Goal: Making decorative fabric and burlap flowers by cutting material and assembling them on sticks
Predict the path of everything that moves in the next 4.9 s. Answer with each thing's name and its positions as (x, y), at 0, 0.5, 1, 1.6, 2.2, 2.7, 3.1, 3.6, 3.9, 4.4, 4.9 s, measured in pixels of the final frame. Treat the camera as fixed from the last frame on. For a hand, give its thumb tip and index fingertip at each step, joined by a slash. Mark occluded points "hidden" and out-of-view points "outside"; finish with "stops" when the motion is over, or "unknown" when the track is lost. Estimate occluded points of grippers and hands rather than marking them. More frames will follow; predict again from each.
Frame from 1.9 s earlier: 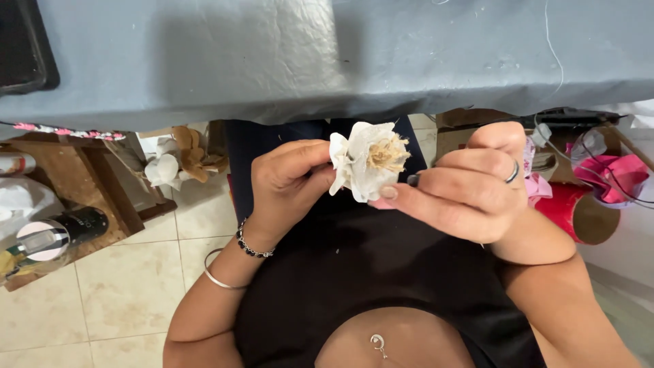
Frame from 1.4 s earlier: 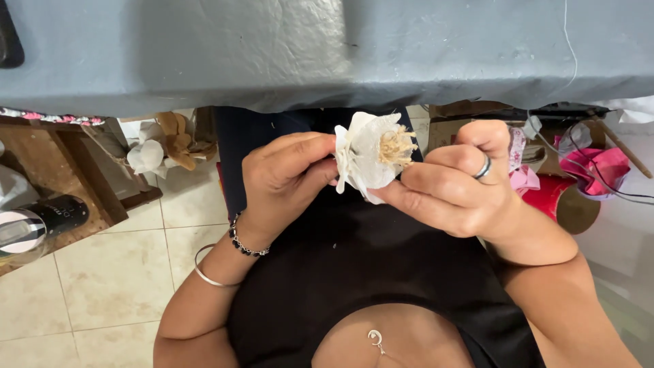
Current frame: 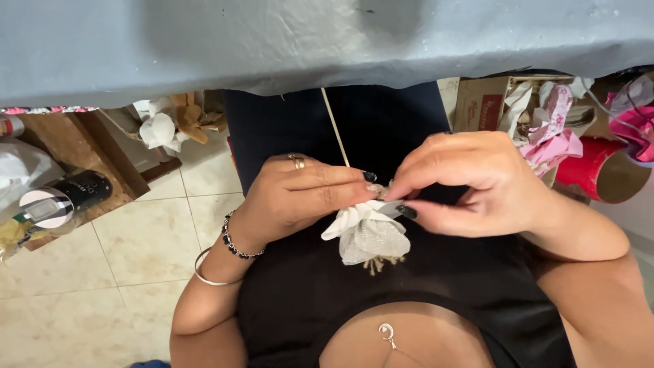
white fabric flower on a stick: (366, 227) (371, 229) (366, 227) (335, 196) (330, 164) (321, 186) (302, 196) outside outside outside outside
left hand: (356, 199)/(369, 193) (354, 197)/(365, 191) (355, 195)/(360, 188) (334, 189)/(333, 168) (351, 191)/(331, 173) (338, 197)/(337, 173) (302, 212)/(288, 199) unknown
right hand: (403, 199)/(388, 196) (384, 206)/(377, 194) (402, 214)/(402, 206) (408, 195)/(410, 168) (364, 230)/(379, 206) (355, 254)/(326, 213) (345, 199)/(323, 45) (380, 96)/outside outside outside outside

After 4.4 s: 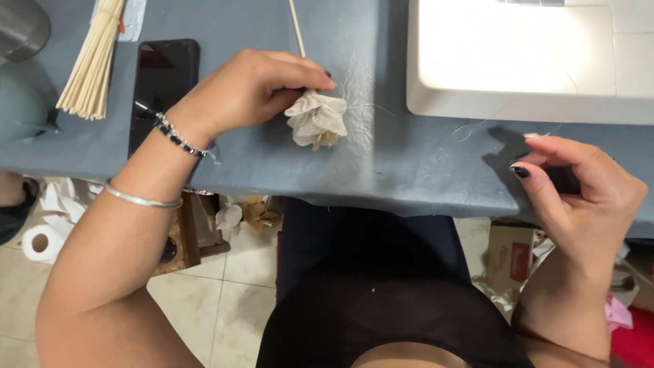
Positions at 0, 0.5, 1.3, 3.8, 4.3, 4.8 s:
mate cup with red straw: (20, 107) (20, 107) (20, 107) (20, 107) outside outside
left hand: (296, 92)/(329, 88) (243, 286)/(237, 283) (334, 296)/(340, 263) outside (16, 125)/outside (16, 163)/(20, 139)
right hand: (521, 158)/(534, 141) (536, 166)/(582, 141) (351, 309)/(345, 301) unknown

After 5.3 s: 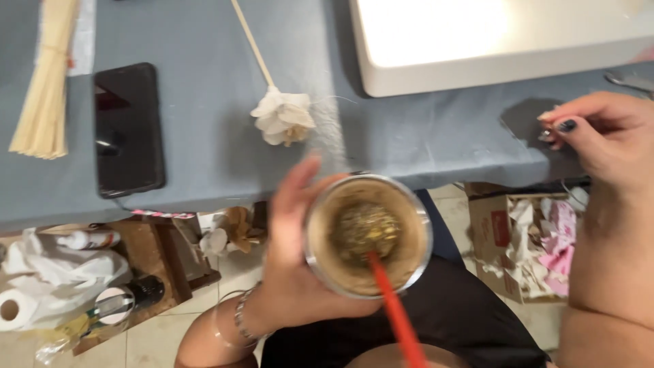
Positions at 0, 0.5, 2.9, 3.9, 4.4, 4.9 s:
mate cup with red straw: (366, 235) (469, 253) hidden hidden hidden hidden
metal scissors: (632, 84) (632, 84) outside outside hidden hidden
left hand: (380, 309)/(306, 164) (460, 324)/(432, 176) (459, 177)/(473, 136) (625, 130)/(625, 131) outside outside
right hand: (557, 116)/(551, 114) (558, 123)/(554, 121) outside outside unknown

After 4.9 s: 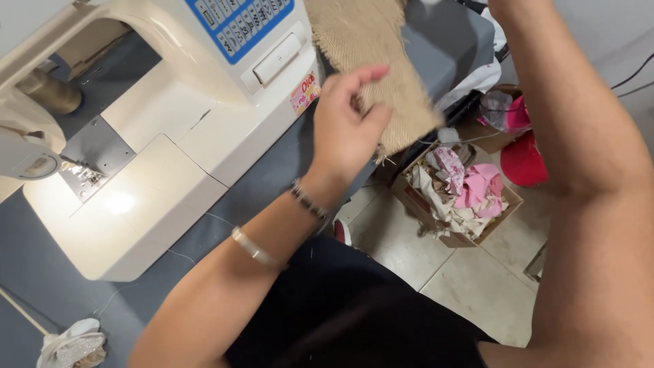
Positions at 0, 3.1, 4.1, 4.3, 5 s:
large burlap sheet: (373, 61) (329, 156) (320, 151) (318, 150) (345, 107)
left hand: (378, 108)/(382, 69) (279, 146)/(294, 153) unknown

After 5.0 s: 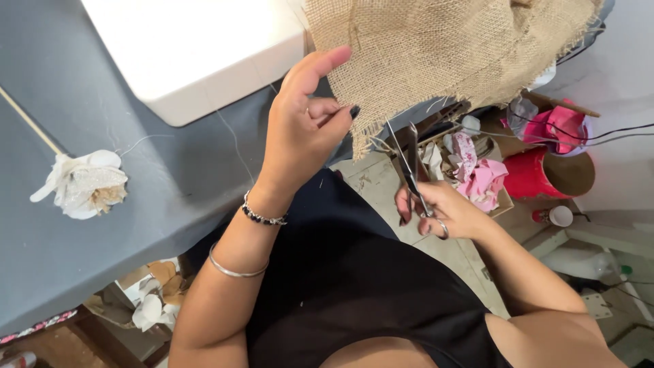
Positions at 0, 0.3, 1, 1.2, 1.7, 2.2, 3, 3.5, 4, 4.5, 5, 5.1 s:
metal scissors: (409, 172) (393, 154) (394, 152) (391, 149) (393, 150) (394, 147) (388, 125) (389, 105) (385, 86) (373, 48) (376, 19) (377, 21)
large burlap sheet: (450, 51) (445, 50) (426, 59) (431, 58) (435, 50) (449, 39) (466, 28) (471, 33) (467, 29) (483, 20) (498, 27) (498, 27)
small burlap strip: hidden hidden hidden hidden hidden hidden hidden hidden hidden hidden (299, 102) (273, 93)
left hand: (342, 110)/(345, 55) (338, 124)/(353, 83) (337, 131)/(344, 88) (336, 131)/(344, 87) (334, 131)/(344, 78) (337, 129)/(341, 86) (341, 132)/(353, 78) (349, 134)/(358, 82) (345, 133)/(354, 77) (347, 135)/(357, 81) (303, 150)/(315, 127) (278, 146)/(291, 131)
right hand: (417, 227)/(404, 213) (390, 212)/(391, 192) (390, 210)/(392, 189) (390, 208)/(391, 187) (382, 204)/(396, 187) (385, 203)/(403, 190) (382, 189)/(394, 172) (386, 181)/(393, 156) (376, 166)/(395, 160) (363, 116)/(383, 104) (398, 98)/(367, 88) (387, 99)/(360, 87)

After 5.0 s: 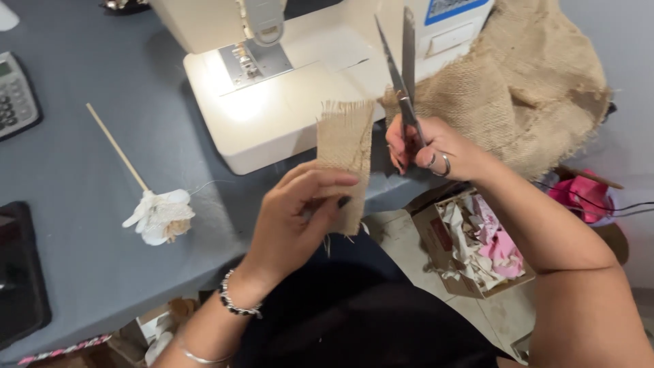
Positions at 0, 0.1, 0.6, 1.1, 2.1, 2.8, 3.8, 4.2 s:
metal scissors: (406, 100) (407, 101) (444, 99) (424, 137) (361, 242) (386, 206) (404, 204) (403, 199)
small burlap strip: (344, 158) (326, 151) (352, 174) (309, 184) (282, 188) (313, 177) (335, 185) (321, 202)
left hand: (344, 196)/(356, 179) (325, 192)/(337, 181) (313, 203)/(311, 210) (304, 217)/(317, 187) (324, 202)/(307, 173) (357, 197)/(338, 163) (368, 212)/(360, 181) (357, 228)/(351, 201)
right hand: (423, 160)/(396, 150) (413, 160)/(389, 149) (388, 149)/(392, 126) (392, 196)/(387, 174) (359, 311)/(359, 276) (367, 266)/(382, 248) (382, 263)/(396, 249) (377, 259)/(392, 250)

